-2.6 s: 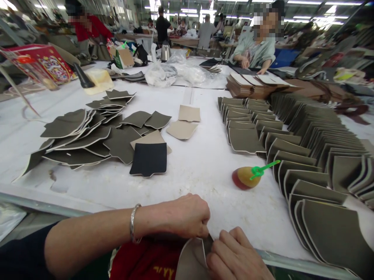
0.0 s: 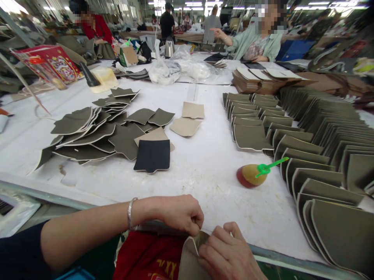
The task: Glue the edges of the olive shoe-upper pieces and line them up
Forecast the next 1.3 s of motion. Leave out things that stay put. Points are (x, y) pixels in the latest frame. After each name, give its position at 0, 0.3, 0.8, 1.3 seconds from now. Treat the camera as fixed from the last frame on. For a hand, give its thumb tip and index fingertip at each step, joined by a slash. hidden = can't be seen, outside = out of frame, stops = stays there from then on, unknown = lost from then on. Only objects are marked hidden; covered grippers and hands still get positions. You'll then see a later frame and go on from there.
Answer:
left hand: (193, 234)/(191, 236) (203, 231)/(204, 236) (203, 230)/(207, 239) (210, 224)/(211, 230)
right hand: (203, 245)/(206, 259) (206, 239)/(203, 247) (225, 241)/(216, 248) (223, 249)/(218, 261)

